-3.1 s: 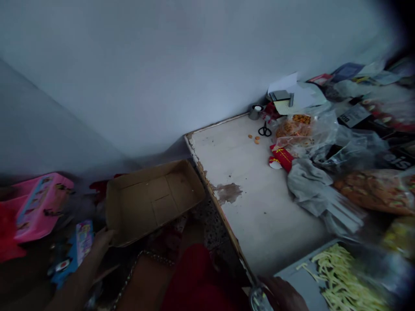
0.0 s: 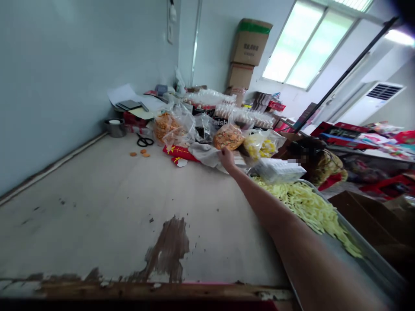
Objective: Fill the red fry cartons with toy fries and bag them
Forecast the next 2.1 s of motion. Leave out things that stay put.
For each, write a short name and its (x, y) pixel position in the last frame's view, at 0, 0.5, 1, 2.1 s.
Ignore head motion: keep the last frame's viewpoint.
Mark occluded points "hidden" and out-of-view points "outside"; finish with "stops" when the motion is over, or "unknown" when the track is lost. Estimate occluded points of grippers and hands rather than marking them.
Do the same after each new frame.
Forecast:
light grey cloth: (211, 156) hidden hidden outside

